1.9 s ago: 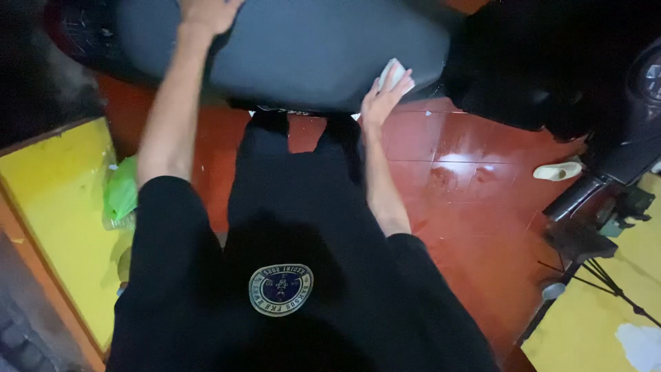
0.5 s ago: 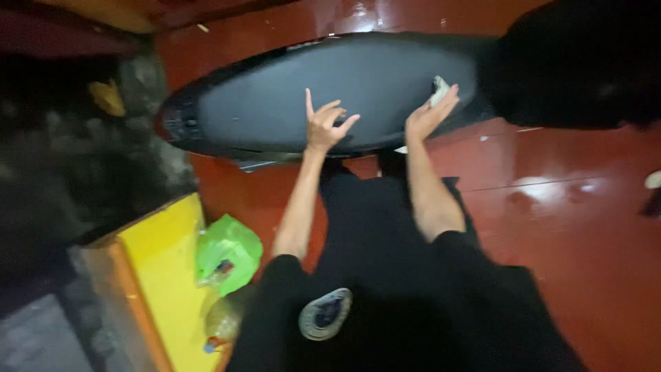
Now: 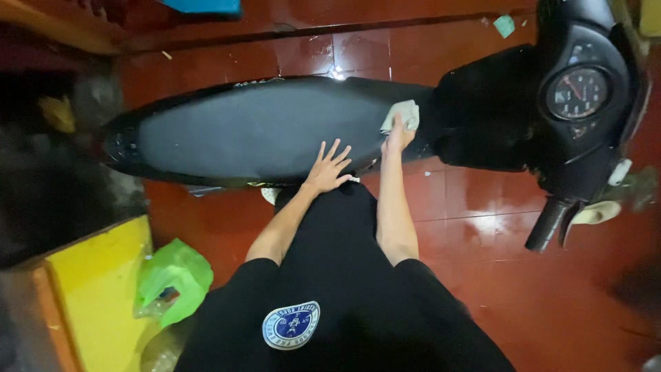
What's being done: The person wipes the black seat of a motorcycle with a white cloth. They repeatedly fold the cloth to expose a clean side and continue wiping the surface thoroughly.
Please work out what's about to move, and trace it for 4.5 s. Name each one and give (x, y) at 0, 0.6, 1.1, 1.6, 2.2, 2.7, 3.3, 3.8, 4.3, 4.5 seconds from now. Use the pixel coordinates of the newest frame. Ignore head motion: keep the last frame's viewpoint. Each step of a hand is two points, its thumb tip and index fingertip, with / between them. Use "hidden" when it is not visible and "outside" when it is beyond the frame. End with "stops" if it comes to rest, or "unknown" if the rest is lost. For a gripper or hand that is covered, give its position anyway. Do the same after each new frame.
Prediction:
white cloth: (402, 117) (354, 131) (304, 137) (301, 142) (343, 113) (296, 129) (375, 90) (289, 112) (352, 139) (367, 121)
left hand: (352, 178)/(349, 161) (273, 121)/(260, 95) (289, 137)/(262, 120) (302, 102)/(292, 74) (283, 111)/(255, 104) (265, 72)/(231, 57) (335, 129)/(326, 106) (281, 137)/(264, 113) (264, 147)/(255, 118) (269, 133)/(251, 105)
right hand: (396, 105)/(412, 110) (341, 144)/(341, 120) (318, 149)/(303, 126) (295, 161)/(287, 142) (348, 127)/(332, 104) (300, 146)/(287, 117) (371, 106)/(378, 85) (292, 131)/(278, 107) (345, 153)/(344, 131) (363, 134)/(367, 112)

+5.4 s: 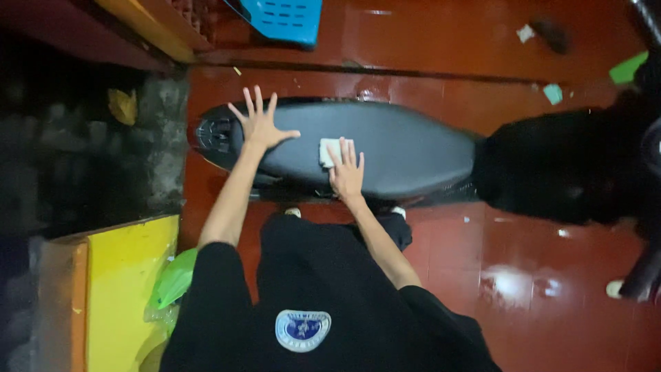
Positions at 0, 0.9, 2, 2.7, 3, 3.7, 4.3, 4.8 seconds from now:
white cloth: (336, 153) (365, 145) (375, 177) (394, 179) (421, 178) (363, 164) (355, 161) (335, 137)
left hand: (297, 136)/(275, 97) (334, 158)/(316, 140) (345, 177)/(318, 149) (317, 166)/(294, 154) (331, 180)/(306, 169) (330, 187)/(325, 168) (337, 169)/(334, 152) (334, 148)/(316, 128)
right hand: (332, 167)/(326, 147) (362, 160)/(364, 137) (375, 189)/(368, 168) (401, 196)/(385, 177) (420, 190)/(415, 170) (365, 176)/(361, 156) (357, 176)/(350, 154) (342, 148)/(331, 141)

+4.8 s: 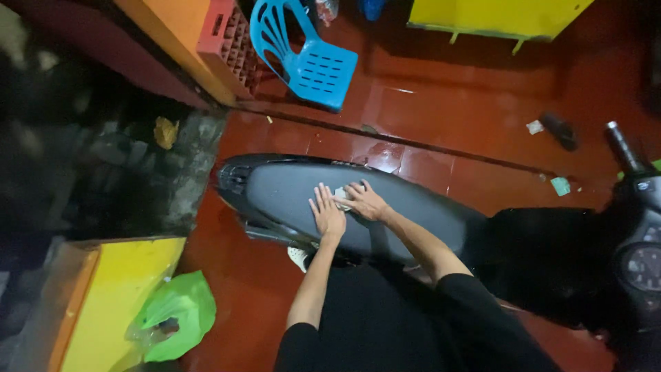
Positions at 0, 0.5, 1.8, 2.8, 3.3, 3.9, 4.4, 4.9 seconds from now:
white cloth: (344, 197) (358, 189) (328, 205) (386, 215) (419, 216) (392, 226) (468, 252) (437, 209)
left hand: (341, 207)/(327, 188) (349, 209)/(335, 186) (312, 222)/(303, 181) (315, 223)/(317, 198) (316, 231)/(334, 212) (318, 234)/(335, 216) (319, 229)/(334, 212) (338, 213)/(343, 195)
right hand: (349, 208)/(340, 200) (359, 197)/(352, 189) (330, 204)/(321, 201) (385, 223)/(383, 209) (410, 223)/(410, 205) (387, 235)/(379, 220) (462, 253)/(470, 243) (432, 212)/(447, 214)

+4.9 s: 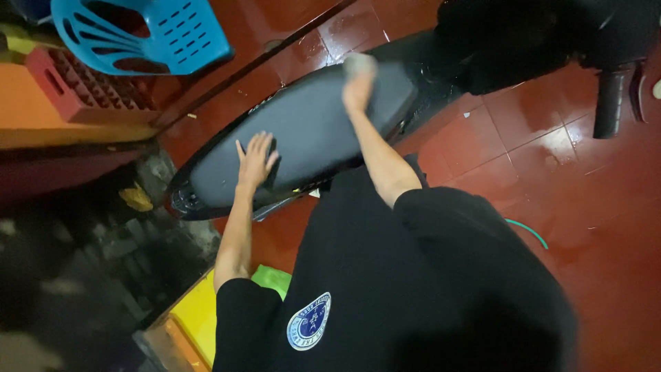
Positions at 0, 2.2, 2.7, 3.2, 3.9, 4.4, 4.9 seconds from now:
white cloth: (359, 67) (231, 125) (218, 139) (198, 135) (191, 168) (248, 194) (271, 153)
left hand: (277, 151)/(269, 133) (187, 106)/(192, 105) (176, 124)/(181, 118) (159, 128)/(165, 116) (170, 160)/(179, 157) (215, 199)/(211, 192) (240, 163)/(218, 160)
right hand: (358, 74)/(372, 64) (251, 101)/(245, 96) unknown

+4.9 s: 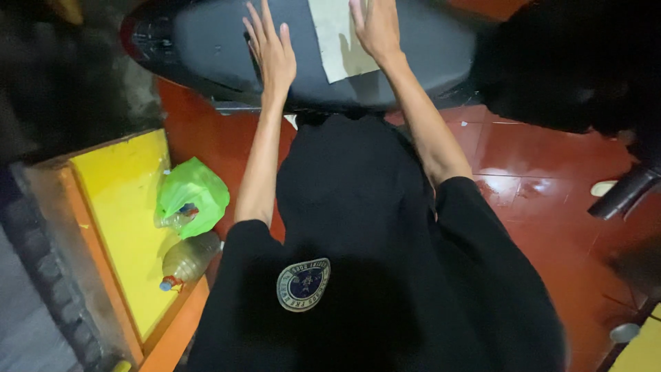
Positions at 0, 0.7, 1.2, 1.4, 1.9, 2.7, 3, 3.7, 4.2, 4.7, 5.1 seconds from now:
white cloth: (348, 42) (361, 22) (274, 48) (296, 48) (465, 56) (318, 30) (391, 19) (444, 37) (386, 62) (384, 50) (364, 73)
left hand: (284, 29)/(262, 5) (232, 66)/(211, 39) (235, 33)/(219, 8) (236, 32)/(224, 6) (254, 35)/(228, 11) (272, 31)/(250, 4) (272, 23)/outside (325, 84)/(334, 63) (360, 84)/(349, 56) (333, 113)/(347, 76) (356, 106)/(333, 48)

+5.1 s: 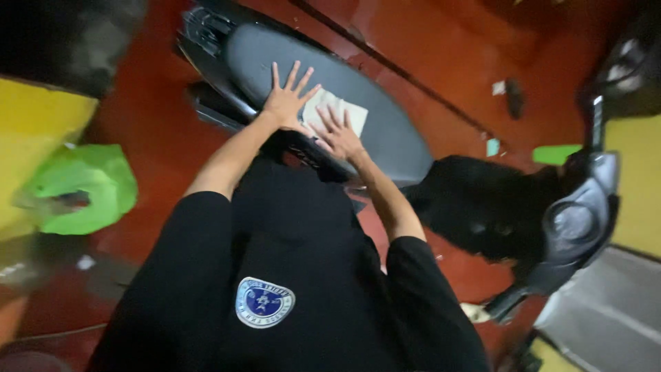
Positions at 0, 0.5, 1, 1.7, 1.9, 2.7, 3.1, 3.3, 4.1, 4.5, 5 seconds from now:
white cloth: (334, 117) (341, 117) (388, 135) (350, 116) (337, 112) (343, 104) (401, 161) (400, 149) (370, 143) (368, 132) (373, 149)
left hand: (314, 137)/(321, 84) (305, 142)/(316, 91) (301, 123)/(315, 80) (306, 116)/(315, 82) (306, 118)/(315, 82) (304, 123)/(306, 74) (307, 122)/(311, 74) (308, 122)/(312, 76) (309, 122)/(314, 77) (312, 125)/(316, 78) (316, 130)/(319, 84)
right hand: (319, 142)/(311, 121) (319, 135)/(319, 113) (372, 127)/(385, 119) (329, 111)/(339, 98) (313, 119)/(312, 101) (326, 103)/(334, 83) (385, 153)/(397, 139) (379, 141)/(398, 127) (347, 159)/(343, 138) (341, 143)/(344, 121) (350, 159)/(349, 139)

